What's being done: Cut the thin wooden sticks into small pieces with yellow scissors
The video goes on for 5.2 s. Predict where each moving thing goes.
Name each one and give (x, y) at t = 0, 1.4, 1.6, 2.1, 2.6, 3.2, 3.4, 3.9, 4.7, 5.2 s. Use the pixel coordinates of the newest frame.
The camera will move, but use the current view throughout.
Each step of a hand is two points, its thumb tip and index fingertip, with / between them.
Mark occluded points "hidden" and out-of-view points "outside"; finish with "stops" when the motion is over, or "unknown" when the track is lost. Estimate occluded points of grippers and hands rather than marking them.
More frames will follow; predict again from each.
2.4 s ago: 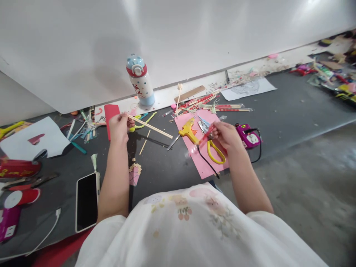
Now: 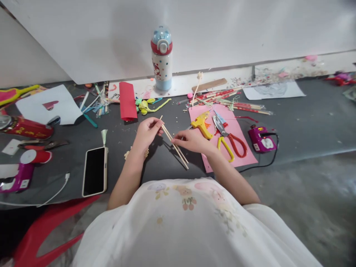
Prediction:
scissors with yellow and red handles: (225, 136) (225, 136) (225, 136) (225, 136) (225, 136) (225, 136) (223, 135) (224, 136) (225, 133) (195, 135)
long thin wooden stick: (175, 145) (157, 137) (157, 138) (155, 138) (156, 137) (159, 138) (159, 139) (162, 141) (161, 140) (154, 136)
long thin wooden stick: (174, 147) (156, 144) (157, 144) (152, 147) (160, 136) stops
left hand: (164, 121)/(163, 124) (153, 131)/(156, 131) (155, 134)/(156, 133) (158, 135)/(159, 137) (161, 136)/(163, 139) (163, 138)/(165, 141) (163, 138)/(165, 141) (166, 141)/(167, 144) (165, 140)/(167, 143) (156, 133)/(160, 138)
right hand: (173, 140)/(176, 143) (154, 143)/(156, 148) (155, 146)/(156, 151) (189, 136)/(190, 137) (207, 134)/(211, 131) (205, 133)/(209, 132) (220, 134)/(224, 132) (228, 147)/(233, 141) (222, 141)/(230, 130) (193, 143)/(203, 130)

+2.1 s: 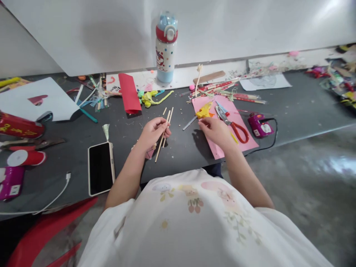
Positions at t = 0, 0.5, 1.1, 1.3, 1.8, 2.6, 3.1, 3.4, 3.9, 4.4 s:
scissors with yellow and red handles: (229, 123) (229, 123) (229, 123) (227, 123) (228, 124) (230, 120) (204, 122) (199, 123) (191, 127) (182, 129)
long thin wooden stick: (166, 128) (166, 127) (168, 128) (169, 128) (172, 131) (171, 129) (166, 125) (162, 122) (159, 118) (157, 119)
long thin wooden stick: (162, 136) (169, 126) stops
left hand: (169, 123)/(170, 126) (171, 125)/(172, 128) (173, 127)/(174, 131) (174, 127)/(174, 131) (177, 130)/(177, 134) (176, 129)/(176, 133) (169, 120)/(171, 127) (164, 118)/(167, 125) (160, 117)/(163, 119) (157, 119)/(161, 119)
right hand: (199, 124)/(198, 126) (213, 122)/(216, 119) (212, 121)/(214, 121) (226, 122)/(228, 120) (232, 134)/(236, 128) (228, 127)/(235, 117) (203, 130)/(212, 117) (196, 131)/(205, 124) (185, 137)/(193, 135) (179, 140)/(185, 135)

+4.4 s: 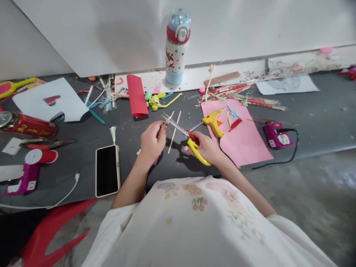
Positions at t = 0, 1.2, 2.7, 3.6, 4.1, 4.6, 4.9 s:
scissors with yellow and red handles: (189, 136) (187, 137) (181, 123) (183, 127) (182, 128) (187, 126) (191, 125)
long thin wooden stick: (164, 126) (162, 130) (142, 129) hidden hidden hidden (167, 116)
left hand: (164, 127)/(168, 126) (165, 127)/(166, 135) (192, 140)/(199, 135) (206, 146)/(207, 142) (203, 147)/(207, 142) (197, 138)/(202, 133) (165, 117)/(165, 115)
right hand: (185, 149)/(193, 143) (183, 144)/(192, 143) (182, 137)/(181, 141) unknown

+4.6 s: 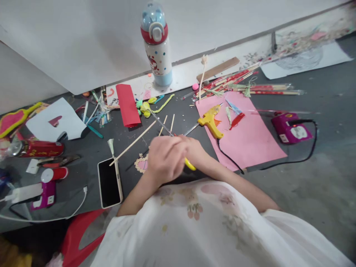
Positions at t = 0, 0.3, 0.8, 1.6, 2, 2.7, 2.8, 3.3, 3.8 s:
scissors with yellow and red handles: (176, 137) (180, 135) (180, 136) (182, 138) (181, 138) (177, 141) (176, 141) (178, 140) (184, 144)
red and clear plastic chopstick wrapper: (270, 112) (270, 112) (270, 112) (270, 112) (270, 112) (270, 112) (270, 112) (172, 130) (164, 116)
long thin wooden stick: hidden (153, 129) (157, 136) (160, 135) (158, 137) (159, 134) (158, 134) hidden hidden
left hand: (183, 153)/(189, 145) (150, 131)/(152, 127) (155, 139)/(160, 141) (158, 140)/(164, 138) (160, 137)/(164, 145) (159, 137)/(161, 145) (158, 136)/(162, 140) (167, 145)/(172, 133) (176, 145)/(185, 137)

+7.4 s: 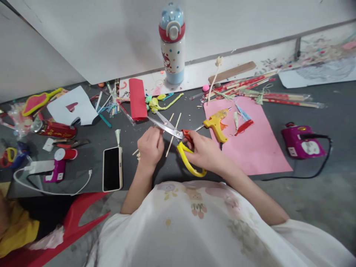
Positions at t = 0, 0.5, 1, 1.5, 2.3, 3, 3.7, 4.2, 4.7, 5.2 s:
scissors with yellow and red handles: (181, 137) (180, 138) (179, 140) (176, 135) (174, 130) (181, 136) (181, 139) (181, 138) (178, 134) (176, 135)
long thin wooden stick: (147, 143) (161, 136) (161, 136) (156, 138) (148, 140) (160, 136) (161, 139) (143, 146) (142, 139) (142, 141)
left hand: (160, 133)/(165, 130) (161, 136)/(163, 143) (163, 136)/(162, 145) (209, 156)/(211, 148) (192, 147)/(198, 144) (160, 136)/(165, 139) (162, 138)/(163, 147) (165, 128)/(163, 122) (215, 151)/(213, 149) (212, 152)/(214, 149)

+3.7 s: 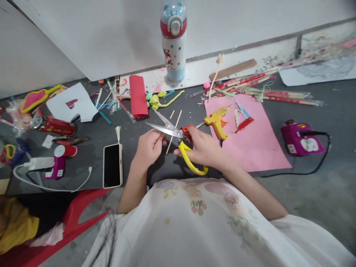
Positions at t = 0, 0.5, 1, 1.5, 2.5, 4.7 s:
long thin wooden stick: (162, 135) (144, 141) (143, 135) (143, 137) (157, 138) hidden
left hand: (163, 134)/(164, 143) (166, 124)/(164, 118) (216, 147)/(213, 145) (213, 148)/(214, 145) (161, 135)/(166, 138) (187, 141)/(191, 140)
right hand: (177, 150)/(184, 137) (176, 142)/(186, 142) (197, 133)/(192, 133) (192, 135)/(186, 137) (177, 149)/(184, 134) unknown

